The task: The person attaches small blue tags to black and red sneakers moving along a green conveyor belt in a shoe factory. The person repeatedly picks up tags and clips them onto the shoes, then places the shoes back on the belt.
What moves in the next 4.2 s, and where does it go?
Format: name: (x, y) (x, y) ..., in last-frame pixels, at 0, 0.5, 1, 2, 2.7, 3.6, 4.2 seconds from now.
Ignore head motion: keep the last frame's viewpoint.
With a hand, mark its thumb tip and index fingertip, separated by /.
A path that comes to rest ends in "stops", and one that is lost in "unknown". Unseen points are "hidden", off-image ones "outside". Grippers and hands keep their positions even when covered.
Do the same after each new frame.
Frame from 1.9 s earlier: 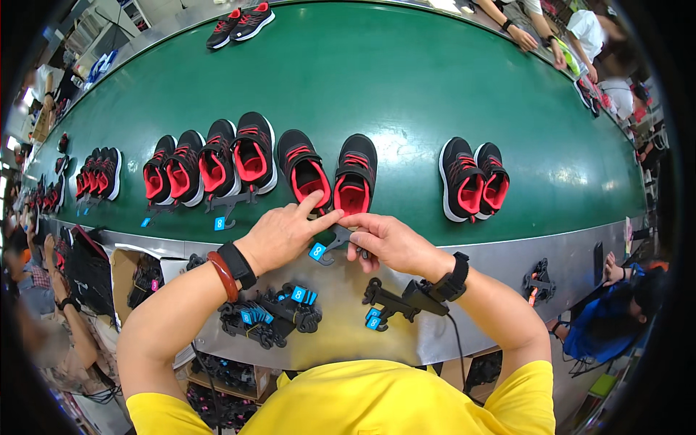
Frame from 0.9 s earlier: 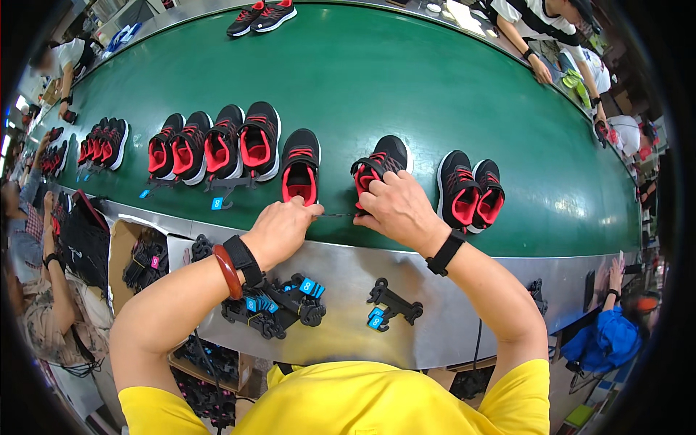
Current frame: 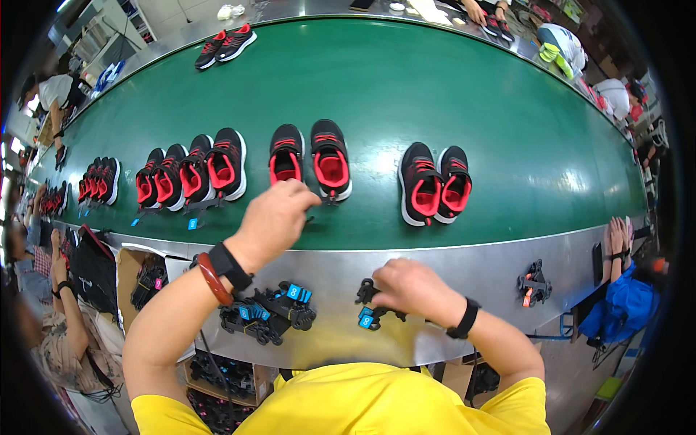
black and red sneaker: (286, 156) (259, 168) stops
black and red sneaker: (419, 184) (417, 180) (391, 183) (377, 177) (359, 182) (345, 181) (345, 181)
black and red sneaker: (452, 184) (452, 184) (452, 184) (434, 186) (424, 183) (381, 180) (381, 180)
black shoe hanger with blue tag: (322, 202) (238, 207) stops
black shoe hanger with blue tag: (376, 299) (407, 300) (456, 237) (421, 227) (396, 228) (374, 223) (374, 223)
bundle of black hangers with blue tags: (288, 307) (288, 307) (288, 307) (288, 307) (288, 307) (288, 307) (314, 298)
left hand: (298, 210)/(316, 198) (404, 214)/(410, 207) (390, 232)/(394, 224) (394, 228)/(400, 219) (364, 227)/(373, 218) (304, 264)/(310, 242) (287, 321)/(277, 291)
right hand: (377, 302)/(380, 280) (392, 313)/(400, 300) (432, 252)/(427, 234) (452, 203)/(445, 194) (411, 226)/(420, 214) (430, 253)/(428, 232) (330, 316)/(317, 284)

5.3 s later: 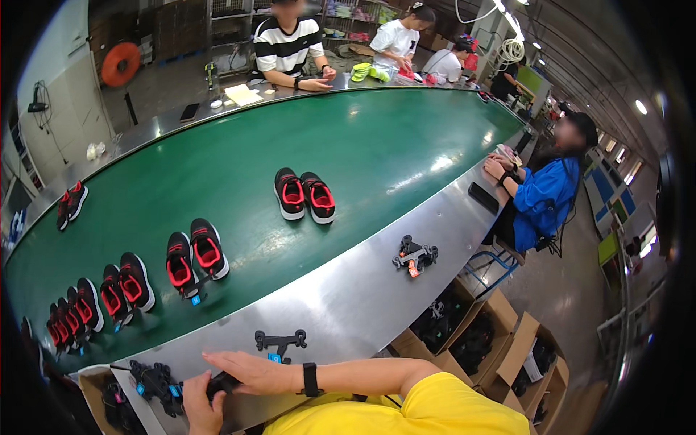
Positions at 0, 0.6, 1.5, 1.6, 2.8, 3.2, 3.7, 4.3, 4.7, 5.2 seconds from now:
bundle of black hangers with blue tags: (223, 384) (223, 379) (240, 380) (244, 375) (241, 381) (285, 379) (223, 397) (195, 380) (218, 374) (288, 368)
left hand: (222, 392)/(208, 371) (218, 388)/(207, 368) (273, 387)/(267, 383) (278, 378)/(272, 373) (262, 373)/(266, 362) (298, 399)/(276, 375) (250, 405)/(228, 384) (200, 384)/(191, 368) (221, 380)/(220, 372) (298, 400)/(278, 361)
right hand: (239, 390)/(204, 356) (242, 382)/(216, 362) (255, 386)/(230, 359) (250, 381)/(231, 352) (282, 352)/(269, 345) (264, 332)/(259, 319) (334, 384)/(328, 379) (354, 341)/(352, 339) (375, 355)/(371, 360) (285, 369)/(274, 341)

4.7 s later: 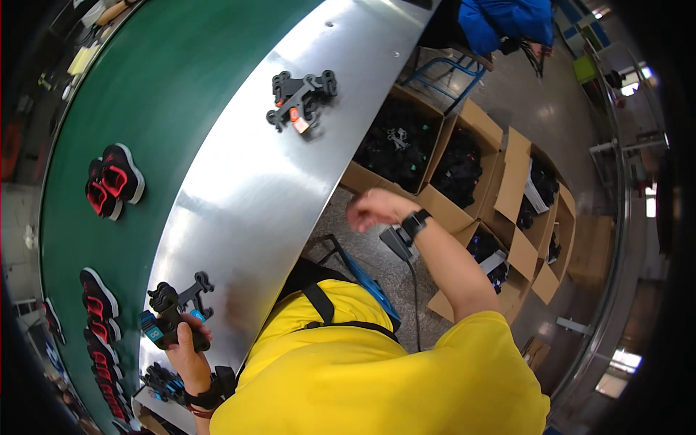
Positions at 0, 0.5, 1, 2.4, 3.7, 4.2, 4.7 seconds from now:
black and red sneaker: (102, 189) (102, 189) (102, 189) (104, 252) (107, 255) (107, 256) (105, 242)
black and red sneaker: (123, 173) (123, 173) (123, 173) (123, 173) (112, 197) (106, 200) (108, 211)
black shoe hanger with blue tag: (194, 290) (194, 290) (199, 285) (152, 260) (136, 234) (135, 237) (139, 239)
bundle of black hangers with blue tags: (172, 321) (219, 279) (217, 227) (212, 195) stops
left hand: (183, 323)/(184, 314) (254, 313)/(203, 278) (202, 297)/(188, 281) (138, 266)/(135, 264) (137, 257)/(136, 249) (137, 262)/(138, 253) (139, 263)/(132, 244)
right hand: (348, 207)/(346, 215) (215, 285)/(200, 253) (224, 218)/(211, 209) (168, 270)/(167, 256) (146, 211)/(137, 203) (142, 221)/(138, 210) (142, 217)/(130, 212)

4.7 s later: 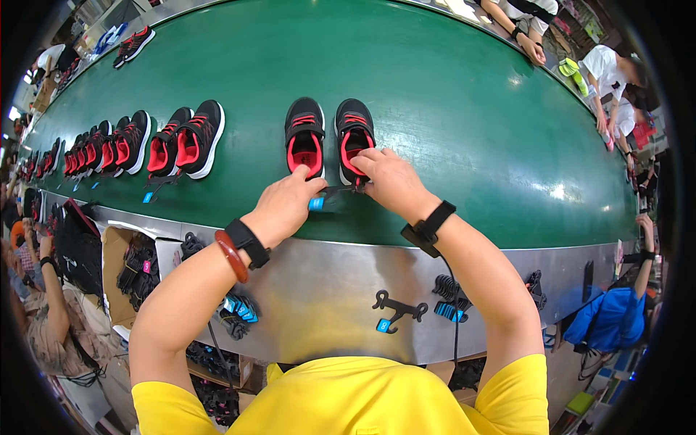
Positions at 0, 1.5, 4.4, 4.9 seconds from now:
black and red sneaker: (304, 138) (194, 197) stops
black and red sneaker: (355, 139) (236, 197) stops
black shoe hanger with blue tag: (335, 191) (232, 191) stops
bundle of black hangers with blue tags: (452, 298) (433, 298) (409, 299) (409, 299)
left hand: (304, 199)/(322, 181) (343, 314)/(356, 295) (334, 330)/(337, 326) (334, 329)/(339, 326)
right hand: (360, 184)/(357, 164) (433, 314)/(452, 278) unknown

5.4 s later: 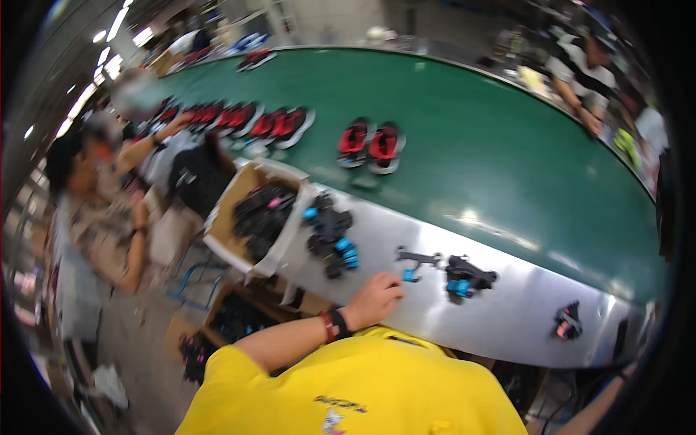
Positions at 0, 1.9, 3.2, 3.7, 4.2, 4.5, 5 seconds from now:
left hand: (396, 299)/(402, 295) (407, 300)/(413, 296) (316, 297)/(320, 294) (263, 258)/(259, 252) (278, 259)/(271, 253) (283, 262)/(273, 254) (321, 303)/(315, 297)

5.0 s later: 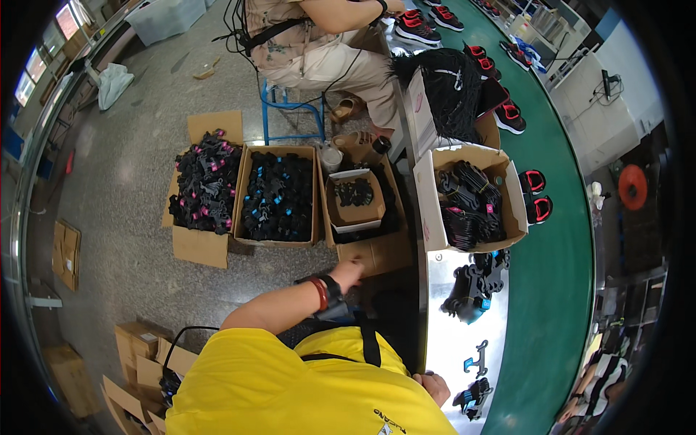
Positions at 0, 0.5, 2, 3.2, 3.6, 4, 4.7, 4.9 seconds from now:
left hand: (362, 268)/(360, 256) (268, 256)/(247, 242) (318, 285)/(316, 285) (329, 303)/(329, 301) stops

